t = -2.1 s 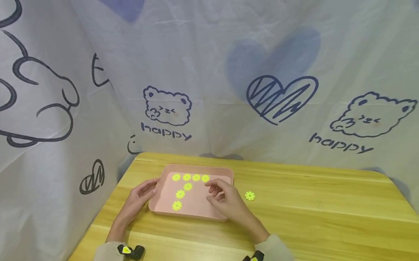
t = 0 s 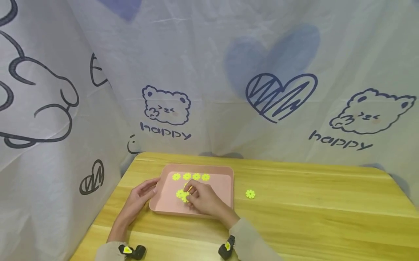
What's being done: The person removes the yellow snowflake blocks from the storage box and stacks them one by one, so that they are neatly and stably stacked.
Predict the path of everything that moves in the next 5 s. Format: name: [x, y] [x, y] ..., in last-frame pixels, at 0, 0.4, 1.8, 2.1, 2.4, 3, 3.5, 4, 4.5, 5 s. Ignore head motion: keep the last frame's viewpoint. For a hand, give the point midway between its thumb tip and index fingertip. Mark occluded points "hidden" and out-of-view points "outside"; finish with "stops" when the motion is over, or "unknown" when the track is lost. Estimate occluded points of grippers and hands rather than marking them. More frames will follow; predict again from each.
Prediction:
yellow snowflake block: [185, 197] [189, 193] [212, 194] [219, 192] [224, 190] [238, 188] [244, 187] [250, 189] [251, 192] [250, 193]
right hand: [185, 192] [189, 191] [210, 191] [216, 190] [222, 188] [234, 185] [241, 184] [245, 186] [247, 189] [246, 190]

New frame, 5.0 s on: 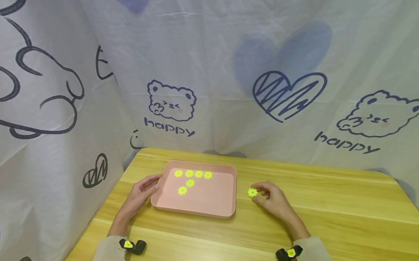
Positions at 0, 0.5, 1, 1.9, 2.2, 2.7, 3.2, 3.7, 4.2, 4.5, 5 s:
yellow snowflake block: [208, 175] [208, 175] [208, 175] [208, 175] [208, 175] [208, 175] [208, 175] [208, 175] [208, 176] [207, 180] [206, 183]

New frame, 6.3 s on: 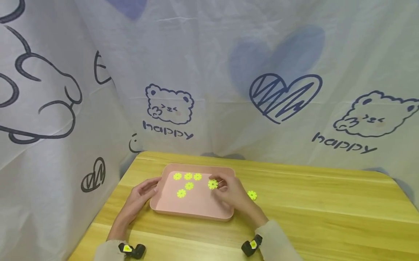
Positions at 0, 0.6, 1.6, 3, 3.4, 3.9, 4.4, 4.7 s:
yellow snowflake block: [213, 184] [220, 187] [237, 191] [254, 191] [253, 193] stops
right hand: [211, 182] [218, 184] [232, 189] [249, 188] [249, 190] stops

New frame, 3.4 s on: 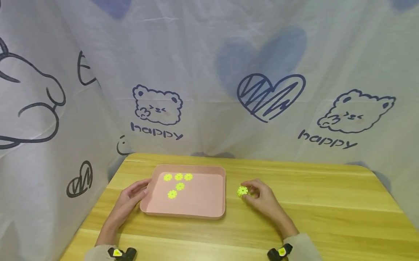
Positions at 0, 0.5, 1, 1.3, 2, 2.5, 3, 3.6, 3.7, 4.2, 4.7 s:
right hand: [239, 188] [238, 189] [238, 189] [238, 189] [238, 189] [238, 189] [238, 189] [238, 189] [238, 189] [239, 187] [226, 181]

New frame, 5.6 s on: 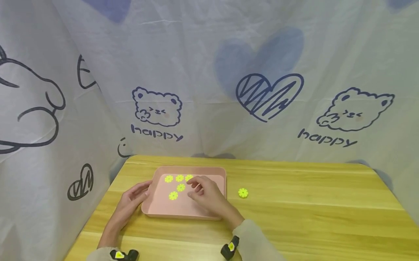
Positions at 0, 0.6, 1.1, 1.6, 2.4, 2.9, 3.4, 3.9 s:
yellow snowflake block: [173, 196] [173, 196] [173, 196] [175, 196] [185, 187] [192, 185] [201, 187] [212, 186]
right hand: [187, 186] [176, 190] [174, 192] [178, 190] [186, 182] [191, 184] [199, 185] [211, 185]

